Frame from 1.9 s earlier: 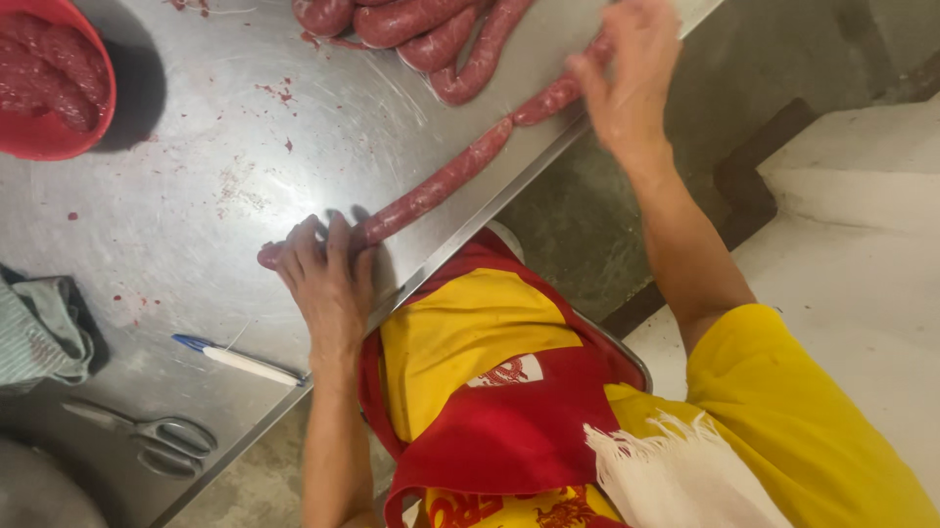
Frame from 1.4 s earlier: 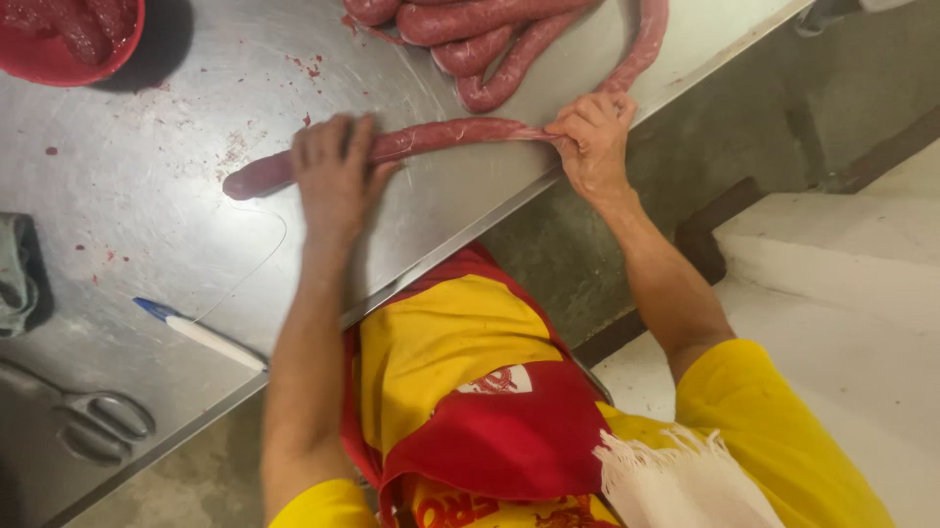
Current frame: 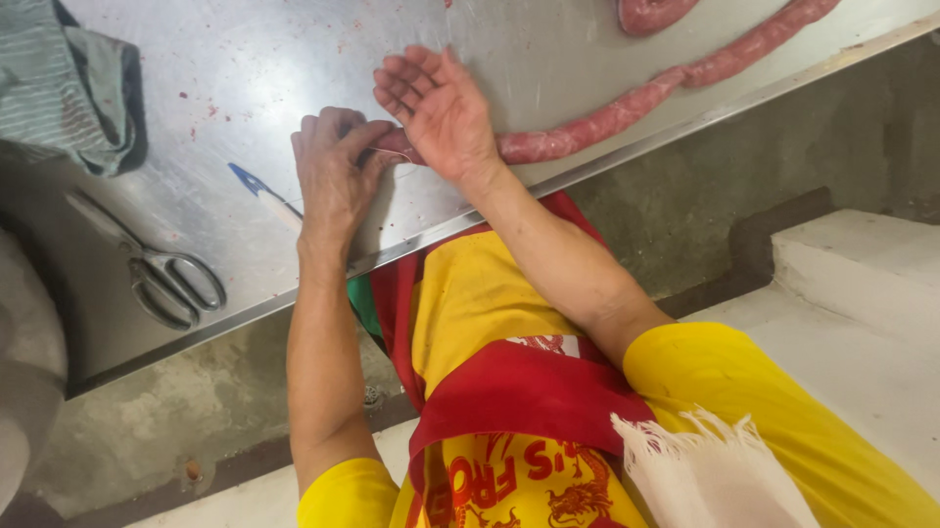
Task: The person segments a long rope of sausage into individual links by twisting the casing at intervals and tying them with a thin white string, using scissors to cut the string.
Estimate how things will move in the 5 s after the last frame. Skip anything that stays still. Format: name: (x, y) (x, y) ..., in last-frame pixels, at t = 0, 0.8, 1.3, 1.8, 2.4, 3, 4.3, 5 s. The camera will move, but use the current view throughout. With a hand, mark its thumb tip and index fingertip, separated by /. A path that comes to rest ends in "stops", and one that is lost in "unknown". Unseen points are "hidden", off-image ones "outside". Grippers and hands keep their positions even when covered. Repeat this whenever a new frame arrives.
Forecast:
long sausage rope: (624, 111) (651, 98) (636, 103) (679, 76) (680, 81) (710, 70) (757, 39) (703, 51)
left hand: (398, 159)/(390, 127) (423, 164)/(430, 146) (410, 157)/(422, 144) (403, 168)/(411, 144) (451, 197)/(464, 161) (477, 145)/(479, 97) outside outside/(635, 29)
right hand: (433, 66)/(398, 68) (547, 89)/(558, 86) (679, 22)/(684, 29) outside outside outside outside outside

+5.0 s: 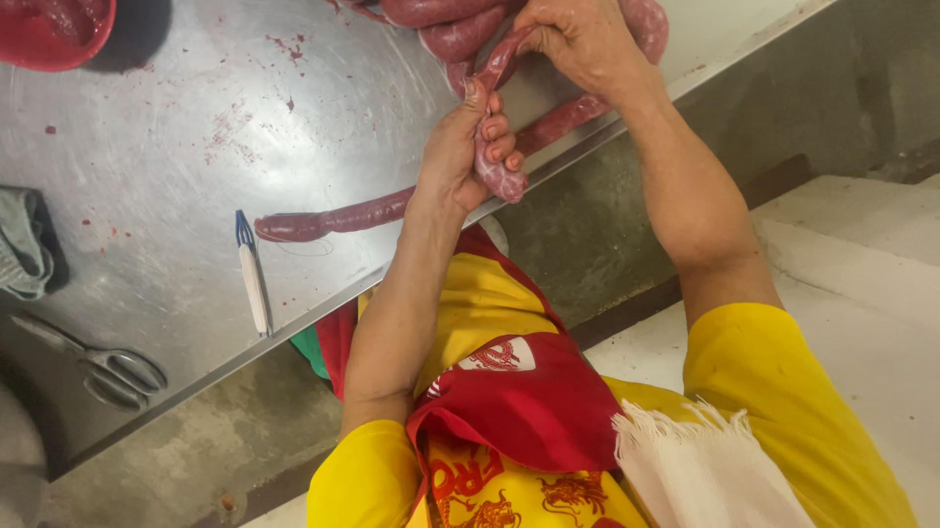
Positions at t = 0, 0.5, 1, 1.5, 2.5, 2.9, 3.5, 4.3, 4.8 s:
long sausage rope: (566, 119) (556, 119) (551, 122) (559, 128) (536, 141) (485, 182) (387, 304) (487, 199) (474, 188)
blue netting needle with white string: (253, 273) (253, 273) (253, 273) (253, 273) (253, 273) (253, 273) (65, 456) (258, 294) (313, 332)
lump of sausage meat: hidden (491, 179) (481, 209) (371, 266) hidden hidden hidden hidden hidden
left hand: (470, 78)/(497, 106) (459, 114)/(477, 150) (456, 154)/(467, 192) (323, 226)/(339, 250) unknown
right hand: (515, 42)/(519, 36) (517, 39)/(518, 36) (523, 40)/(525, 38) (551, 27)/(556, 18) (427, 219)/(409, 169) (347, 242)/(325, 203) (219, 307)/(185, 286) (285, 228)/(286, 213) (304, 227)/(306, 217)

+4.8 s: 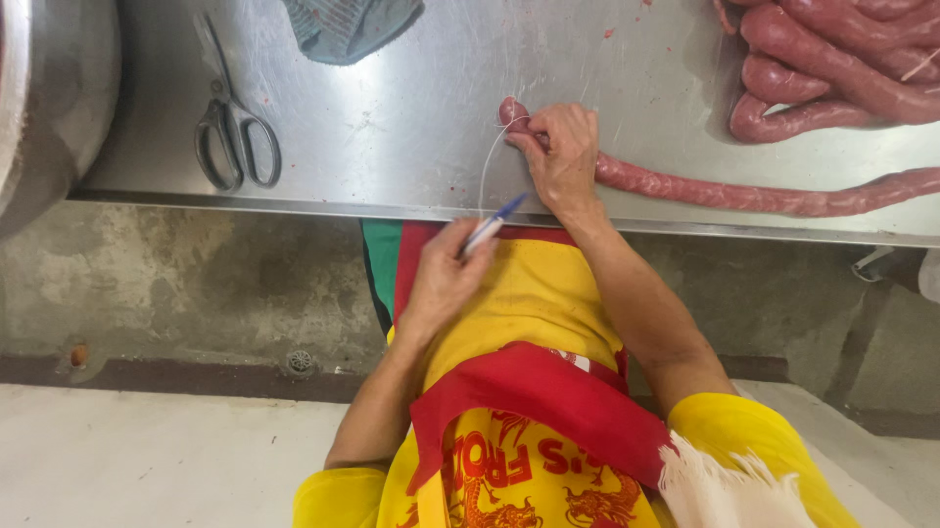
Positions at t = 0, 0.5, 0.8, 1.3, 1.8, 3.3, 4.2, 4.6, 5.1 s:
long sausage rope: (720, 194) (744, 193) (758, 189) (753, 198) (741, 191) (788, 165) (717, 167) (724, 165) (760, 165)
blue netting needle with white string: (491, 226) (328, 241) (375, 122) (417, 225) (527, 242) (656, 60) (473, 53) (518, 155) (490, 143)
left hand: (490, 241)/(490, 232) (425, 254)/(426, 251) (413, 122)/(425, 120) (434, 218)/(442, 205) (544, 231)/(548, 221) (630, 99)/(623, 56) (489, 63)/(490, 53) (524, 193)/(537, 176) (466, 179)/(466, 145)
right hand: (508, 139)/(531, 131) (527, 122)/(539, 122) (636, 57)/(615, 76) (540, 148)/(532, 133) (550, 135)/(574, 134) (559, 124)/(561, 103) (528, 150)/(557, 132) (540, 138)/(571, 117) (590, 144)/(607, 124)

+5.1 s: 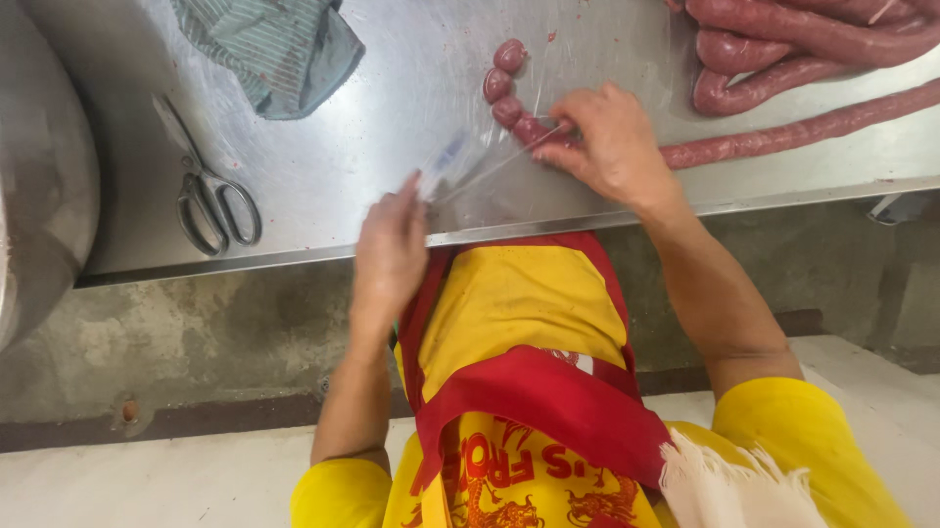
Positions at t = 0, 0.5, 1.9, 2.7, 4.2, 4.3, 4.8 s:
long sausage rope: (712, 150) (706, 152) (675, 166) (683, 165) (644, 175) (625, 177) (628, 177)
blue netting needle with white string: (438, 169) (587, 47) (390, 242) (558, 125) (615, 221) (616, 270) (237, 523)
left hand: (420, 207)/(416, 173) (579, 68)/(565, 49) (385, 284)/(406, 241) (504, 114)/(478, 56) (587, 231)/(601, 200) (583, 304)/(611, 278) (309, 509)/(362, 504)
right hand: (540, 151)/(554, 129) (501, 167)/(502, 134) (493, 167)/(500, 163) (507, 178)/(517, 160) (471, 183)/(501, 129) (473, 183)/(508, 124) (472, 173)/(503, 121)

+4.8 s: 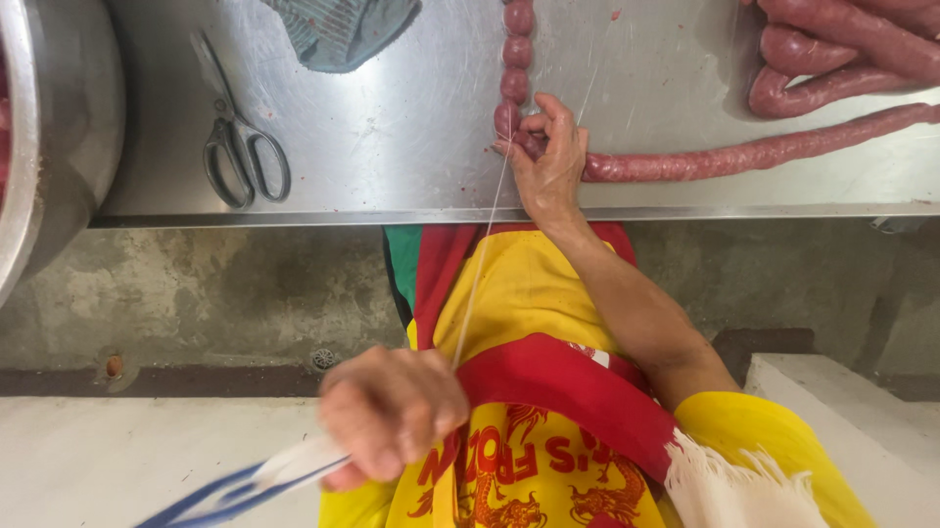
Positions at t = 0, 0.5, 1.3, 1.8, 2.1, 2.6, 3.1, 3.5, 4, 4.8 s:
long sausage rope: (661, 167) (661, 171) (681, 171) (706, 154) (659, 162) (655, 154) (660, 163) (690, 167) (675, 181) (670, 179)
blue netting needle with white string: (264, 477) (291, 409) (534, 142) (734, 92) (486, 162) (405, 268) (342, 250) (308, 240) (515, 129) (487, 252)
left hand: (334, 469)/(387, 468) (344, 433)/(402, 433) (515, 170)/(518, 122) (649, 175)/(660, 143) (455, 182)/(464, 151) (471, 263)/(469, 272) (133, 503)/(174, 461) (325, 259)/(330, 238) (504, 148)/(505, 112) (482, 276)/(482, 255)
right hand: (499, 149)/(539, 97) (511, 137)/(514, 128) (548, 151)/(555, 127) (532, 187)/(530, 155) (548, 183)/(537, 153) (520, 157)/(547, 153) (536, 167)/(537, 166) (549, 149)/(556, 164) (559, 150)/(569, 140) (568, 120)/(565, 124)

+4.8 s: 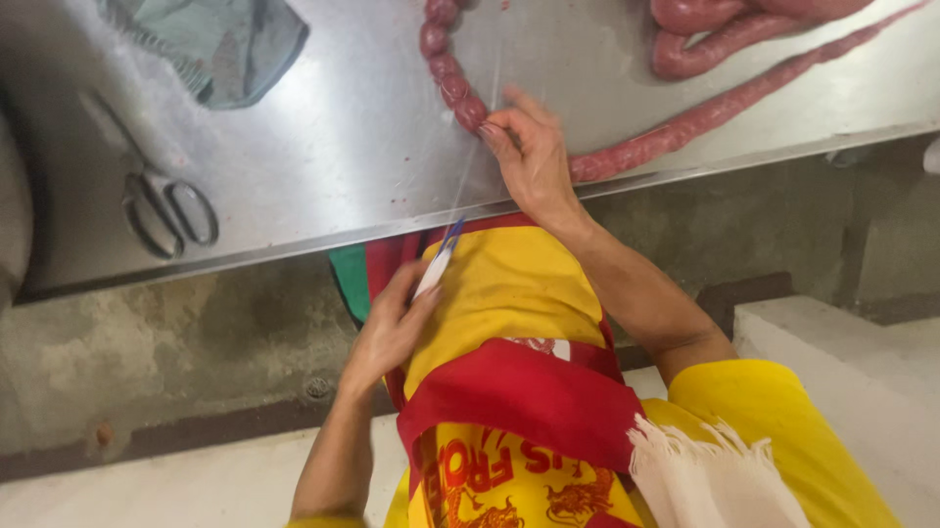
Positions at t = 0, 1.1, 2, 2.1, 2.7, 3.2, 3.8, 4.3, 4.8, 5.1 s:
long sausage rope: (602, 163) (611, 170) (593, 167) (586, 166) (610, 159) (597, 176) (547, 168) (449, 180) (466, 183) (431, 173)
blue netting needle with white string: (438, 265) (546, 175) (397, 284) (65, 457) (460, 169) (387, 233) outside (271, 63) (298, 130) (298, 130)
left hand: (435, 291)/(434, 269) (524, 206)/(517, 178) (424, 287)/(419, 268) (130, 461)/(183, 421) (440, 195)/(449, 162) (402, 233)/(416, 221) (463, 25)/(440, 0) (280, 119)/(250, 70) (172, 219)/(114, 208) (166, 197)/(102, 192)
right hand: (492, 122)/(491, 126) (486, 192)/(490, 192) (479, 153)/(478, 148) (482, 133)/(494, 126) (521, 176)/(535, 106) (484, 170)/(489, 166) (534, 191)/(536, 161) (439, 200)/(425, 156) (374, 65)/(375, 21) (286, 10)/outside

